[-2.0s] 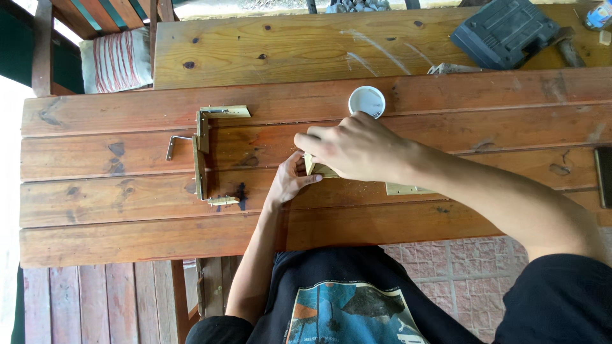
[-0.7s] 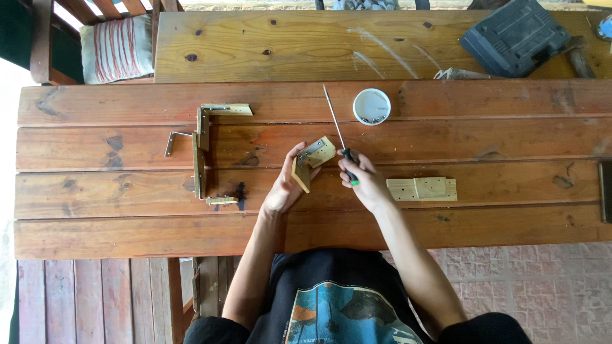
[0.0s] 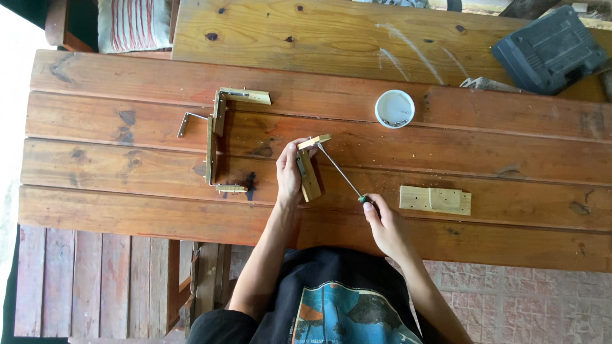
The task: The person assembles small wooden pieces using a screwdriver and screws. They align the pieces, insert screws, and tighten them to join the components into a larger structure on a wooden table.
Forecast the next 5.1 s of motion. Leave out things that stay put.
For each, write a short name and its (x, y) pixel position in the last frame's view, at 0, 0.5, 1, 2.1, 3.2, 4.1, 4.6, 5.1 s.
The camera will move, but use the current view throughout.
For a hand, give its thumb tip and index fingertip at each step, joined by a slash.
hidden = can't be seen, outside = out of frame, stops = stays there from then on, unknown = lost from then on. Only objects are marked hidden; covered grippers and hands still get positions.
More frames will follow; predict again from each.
screwdriver with black and green handle: (352, 184) (337, 186) (335, 183) (335, 180) (334, 181) (338, 180) (341, 179) (340, 186)
L-shaped wooden corner piece with metal bracket: (308, 162) (307, 152) stops
left hand: (292, 143)/(306, 138) (292, 131)/(306, 127) (295, 130)/(312, 126) (303, 134)/(320, 125) (292, 134)/(305, 124) stops
right hand: (367, 204)/(363, 202) (351, 207)/(350, 207) (350, 201)/(349, 199) (347, 201)/(354, 197) (348, 195)/(343, 194) (348, 199)/(352, 192) (351, 195)/(358, 187) (348, 200)/(347, 197)

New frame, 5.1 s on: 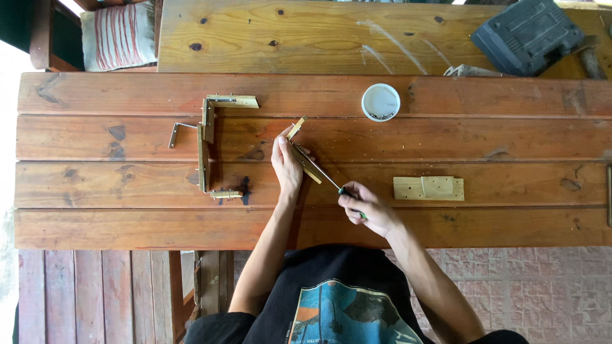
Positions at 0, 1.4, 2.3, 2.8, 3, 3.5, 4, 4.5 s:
right hand: (341, 195)/(341, 194) (351, 182)/(344, 192) (339, 196)/(346, 194) (337, 197)/(345, 192) (341, 192)/(338, 197) stops

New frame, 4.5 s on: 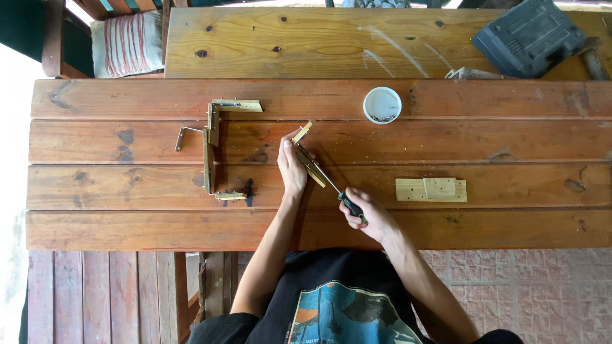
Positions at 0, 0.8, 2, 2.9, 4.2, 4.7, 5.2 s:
right hand: (347, 190)/(341, 197) (346, 191)/(343, 198) (338, 197)/(343, 196) (336, 199)/(344, 192) (353, 188)/(345, 196) (348, 188)/(342, 196) (345, 192)/(341, 205)

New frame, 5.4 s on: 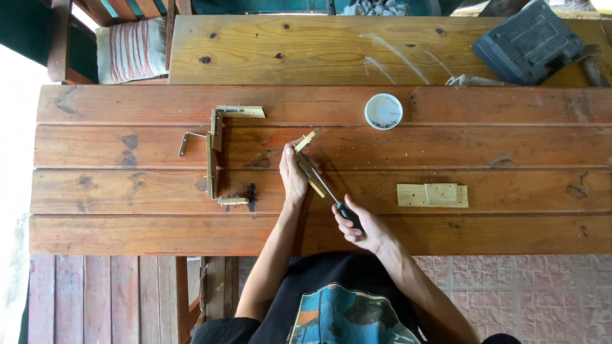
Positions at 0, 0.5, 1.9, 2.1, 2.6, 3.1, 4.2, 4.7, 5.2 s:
screwdriver with black and green handle: (331, 194) (332, 189) (331, 194) (328, 194) (335, 188) (344, 190) (362, 157) stops
L-shaped wooden corner piece with metal bracket: (304, 161) (301, 158) (306, 161) (306, 161) (304, 161) (303, 164) (330, 168) (311, 124) (297, 117)
left hand: (286, 148)/(304, 140) (283, 148)/(299, 140) (288, 149)/(304, 140) (291, 149)/(307, 138) (289, 147)/(304, 136) (287, 150)/(303, 139) (331, 168)/(325, 132) (321, 180)/(324, 183) (317, 196)/(318, 203)
right hand: (347, 194)/(335, 213) (337, 200)/(340, 201) (345, 201)/(342, 219) (342, 197)/(333, 216) (346, 196)/(344, 209) (352, 192)/(350, 205) (319, 171)/(321, 163) (316, 125)/(314, 115) (302, 117)/(301, 107)

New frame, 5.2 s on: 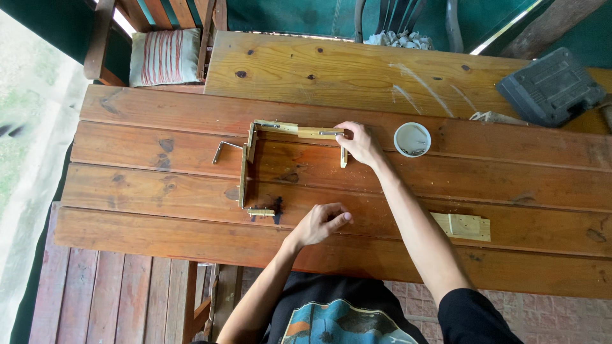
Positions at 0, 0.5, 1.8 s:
L-shaped wooden corner piece with metal bracket: (332, 137) (333, 134) (317, 132)
right hand: (337, 138)/(336, 127) (339, 135)/(337, 126) (319, 132)/(318, 124)

